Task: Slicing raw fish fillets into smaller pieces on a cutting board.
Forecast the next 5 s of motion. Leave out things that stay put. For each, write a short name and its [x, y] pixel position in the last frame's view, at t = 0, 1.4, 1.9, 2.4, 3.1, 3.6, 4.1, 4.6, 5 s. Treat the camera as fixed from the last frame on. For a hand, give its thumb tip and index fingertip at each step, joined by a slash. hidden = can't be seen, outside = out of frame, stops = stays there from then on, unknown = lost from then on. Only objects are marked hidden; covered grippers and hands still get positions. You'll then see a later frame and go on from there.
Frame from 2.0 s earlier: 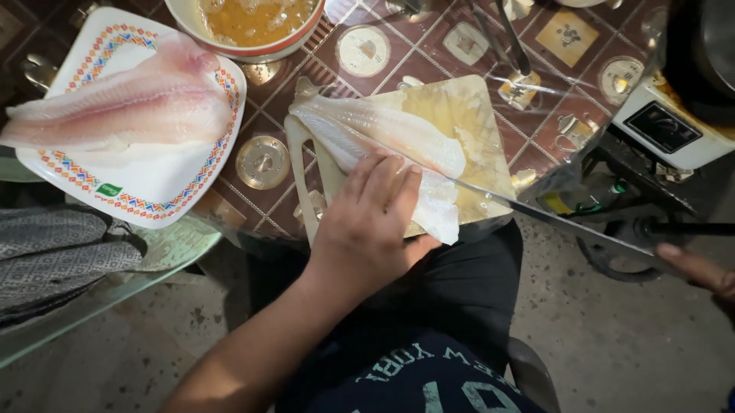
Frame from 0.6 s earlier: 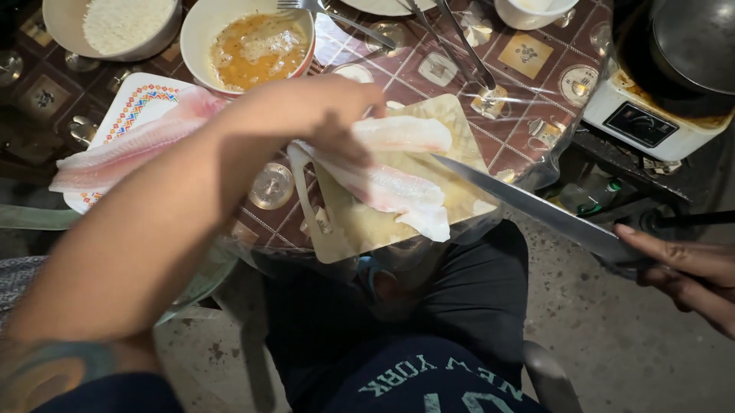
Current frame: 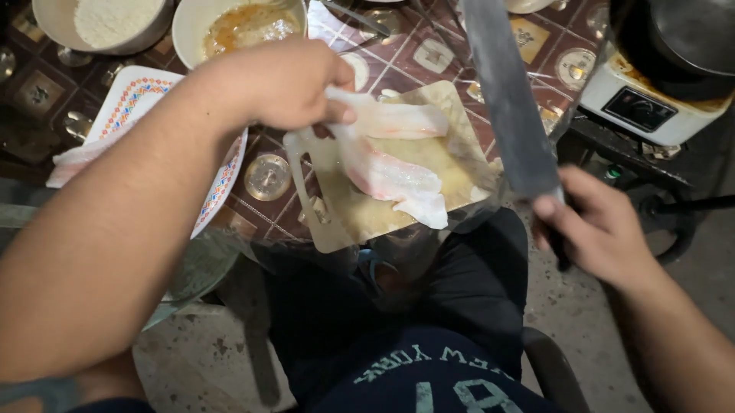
large kitchen knife: [513, 115] [459, 88] [475, 87] [453, 143] [432, 141] [414, 140] [422, 142] [442, 146] [416, 140]
pinkish wide fish fillet half: [385, 176] [393, 164] [395, 165] [384, 164] [375, 163] stops
left hand: [351, 120]/[347, 98] [335, 145]/[329, 151] [320, 128]/[308, 120] [324, 170]/[319, 148] [344, 185]/[334, 148] stops
right hand: [539, 205]/[528, 195] [449, 192]/[485, 144] [464, 192]/[483, 140] [519, 177]/[498, 136] [511, 164]/[470, 134] [488, 170]/[445, 133] [506, 173]/[457, 140] [556, 167]/[517, 147] [514, 170]/[463, 138]

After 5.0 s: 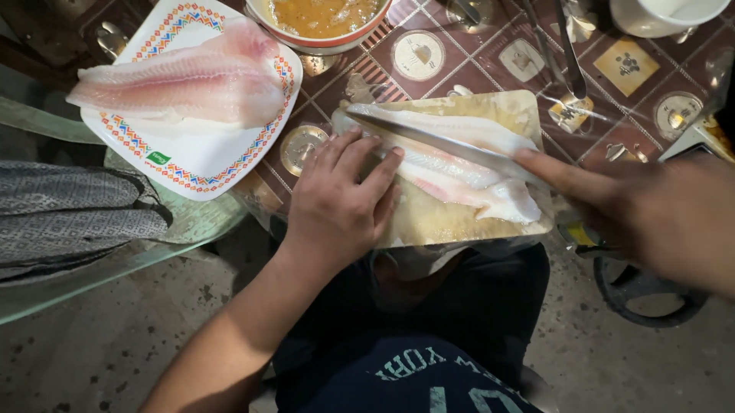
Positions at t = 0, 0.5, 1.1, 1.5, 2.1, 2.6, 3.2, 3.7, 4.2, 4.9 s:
large kitchen knife: [477, 155] [486, 150] [604, 175] [608, 102] [576, 90] [572, 85] [571, 77] [573, 93] [590, 102] [598, 111]
pinkish wide fish fillet half: [442, 176] [444, 174] [455, 181] [452, 179] [457, 186] [262, 102] [201, 72] [178, 93] stops
white narrow fish fillet half: [450, 128] [450, 128] [450, 128] [450, 128] [450, 128] [450, 128] [450, 128] [450, 128] [470, 144] [456, 172]
left hand: [394, 187]/[397, 150] [395, 187]/[400, 148] [396, 187]/[400, 141] [415, 189]/[410, 142] [443, 176]/[438, 159] [250, 51]/[245, 19] [139, 28]/[128, 18] [395, 133]/[411, 100] [472, 172]/[483, 138] [444, 187]/[457, 169]
right hand: [580, 219]/[531, 166] [605, 207]/[545, 163] [681, 241]/[663, 186] [625, 173]/[632, 105] [597, 164]/[600, 100] [594, 162]/[591, 99] [594, 158]/[598, 105] [592, 167]/[592, 105] [588, 168]/[578, 133] [591, 168]/[581, 133]

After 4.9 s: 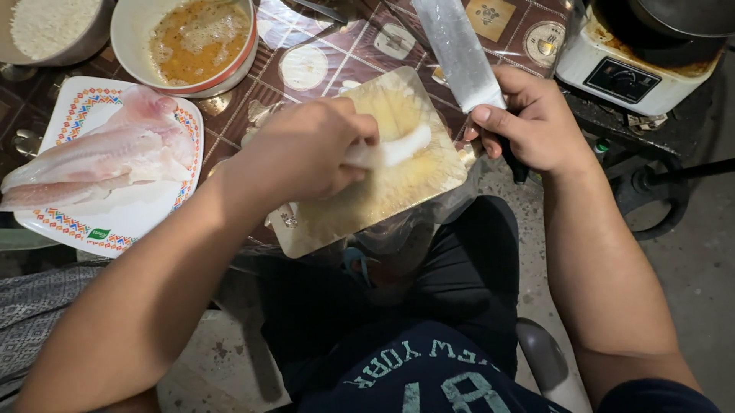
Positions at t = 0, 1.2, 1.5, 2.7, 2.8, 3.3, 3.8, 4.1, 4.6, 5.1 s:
large kitchen knife: [464, 60] [465, 60] [463, 58] [464, 60] [464, 60] [438, 99] [439, 153] [440, 163] [468, 204] [413, 152]
white narrow fish fillet half: [373, 155] [362, 152] [360, 152] [369, 134] [370, 134] [357, 128] [352, 122] [353, 118] [356, 113] [348, 115]
left hand: [357, 172]/[364, 152] [349, 153]/[352, 137] [343, 152]/[333, 136] [282, 141]/[295, 134] [279, 142]/[287, 138] [361, 165]/[374, 144] [406, 176]/[424, 139] [405, 178]/[423, 139] [407, 163]/[424, 132] [409, 167]/[422, 134]
right hand: [476, 111]/[462, 83] [478, 109]/[464, 81] [480, 108]/[463, 82] [482, 110]/[466, 89] [481, 111]/[466, 89] [512, 163]/[488, 113] [567, 228]/[508, 166] [568, 240]/[512, 186] [593, 281]/[543, 238] [523, 236]/[478, 178]

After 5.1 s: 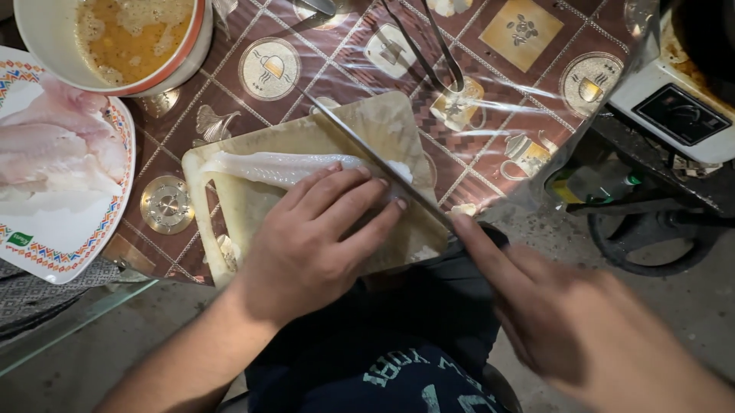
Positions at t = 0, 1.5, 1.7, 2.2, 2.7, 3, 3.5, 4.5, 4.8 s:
large kitchen knife: [402, 184] [417, 214] [401, 198] [406, 204] [400, 192] [405, 190] [406, 190] [365, 164] [400, 204]
white narrow fish fillet half: [301, 169] [304, 170] [303, 170] [302, 174] [297, 174] [296, 176] [287, 175] [278, 171] [276, 172]
left hand: [373, 238]/[396, 202] [368, 227]/[389, 200] [371, 227]/[390, 199] [371, 232]/[388, 206] [369, 227]/[379, 205] [358, 228]/[370, 206] [358, 226]/[365, 202] stops
right hand: [505, 315]/[471, 230] [517, 374]/[495, 276] [478, 337]/[456, 243] [493, 345]/[467, 252] [480, 331]/[462, 239] [483, 319]/[463, 229] [486, 339]/[469, 246] [446, 317]/[429, 223] [473, 354]/[458, 257]

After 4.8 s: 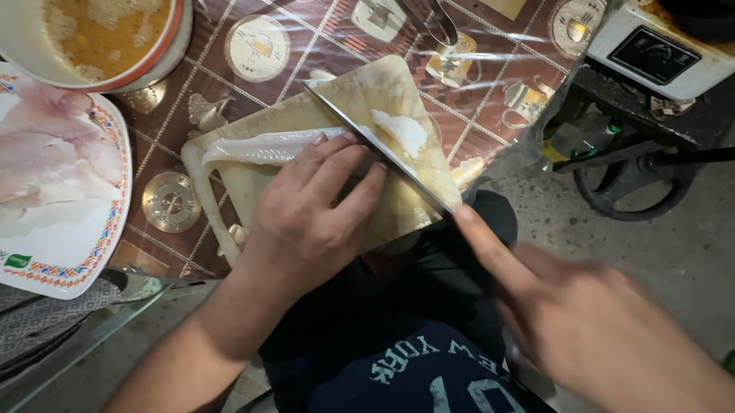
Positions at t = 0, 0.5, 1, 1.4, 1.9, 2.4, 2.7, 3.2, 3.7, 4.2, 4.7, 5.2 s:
large kitchen knife: [404, 171] [424, 188] [412, 156] [395, 168] [392, 165] [355, 137] [371, 150] [379, 153] [390, 181] [398, 168] [394, 179] [392, 196]
white narrow fish fillet half: [284, 146] [280, 149] [274, 149] [274, 149] [275, 146] [269, 147] [269, 148] [268, 148] [264, 150] [261, 153] [258, 152] [256, 151]
left hand: [369, 194]/[376, 164] [364, 193]/[376, 169] [360, 194]/[365, 166] [358, 190]/[363, 162] [354, 192]/[362, 163] [354, 192]/[361, 160] [355, 194]/[364, 163] [352, 192]/[364, 163] [351, 195]/[361, 169] [352, 190]/[355, 166] [338, 178]/[345, 158] [335, 174]/[343, 154]
right hand: [497, 301]/[469, 213] [514, 316]/[487, 228] [497, 273]/[470, 197] [493, 296]/[464, 215] [488, 303]/[462, 219] [451, 270]/[423, 181] [461, 291]/[438, 202] [468, 282]/[451, 203] [485, 316]/[452, 236] [485, 307]/[462, 223] [486, 327]/[463, 238] [488, 342]/[462, 250]

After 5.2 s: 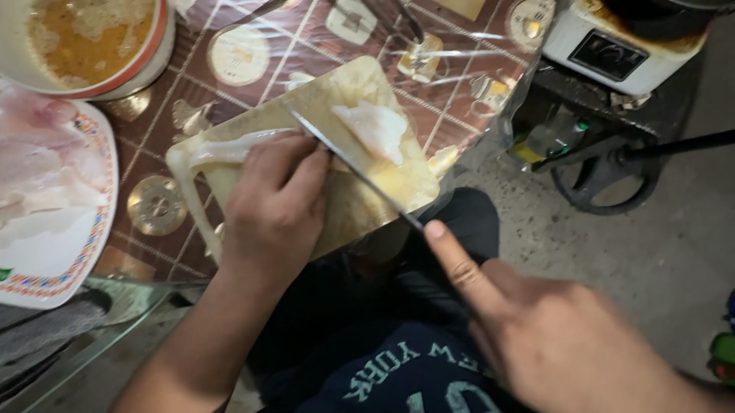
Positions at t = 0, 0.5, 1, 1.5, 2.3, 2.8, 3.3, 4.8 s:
large kitchen knife: [377, 192] [372, 200] [369, 194] [314, 128] [323, 139] [357, 148] [354, 159] [340, 161]
white narrow fish fillet half: [243, 148] [252, 143] [251, 146] [247, 144] [242, 147] [245, 150] [223, 154] [231, 150]
left hand: [320, 168]/[326, 148] [315, 175]/[326, 145] [313, 172]/[329, 145] [315, 174]/[327, 147] [315, 181]/[329, 154] [317, 176]/[328, 154] [313, 172]/[311, 144] [308, 165]/[315, 150]
right hand: [478, 324]/[446, 237] [490, 334]/[450, 253] [484, 327]/[443, 248] [426, 262]/[387, 173] [420, 269]/[388, 182] [438, 269]/[407, 181] [454, 286]/[422, 203] [441, 281]/[399, 193]

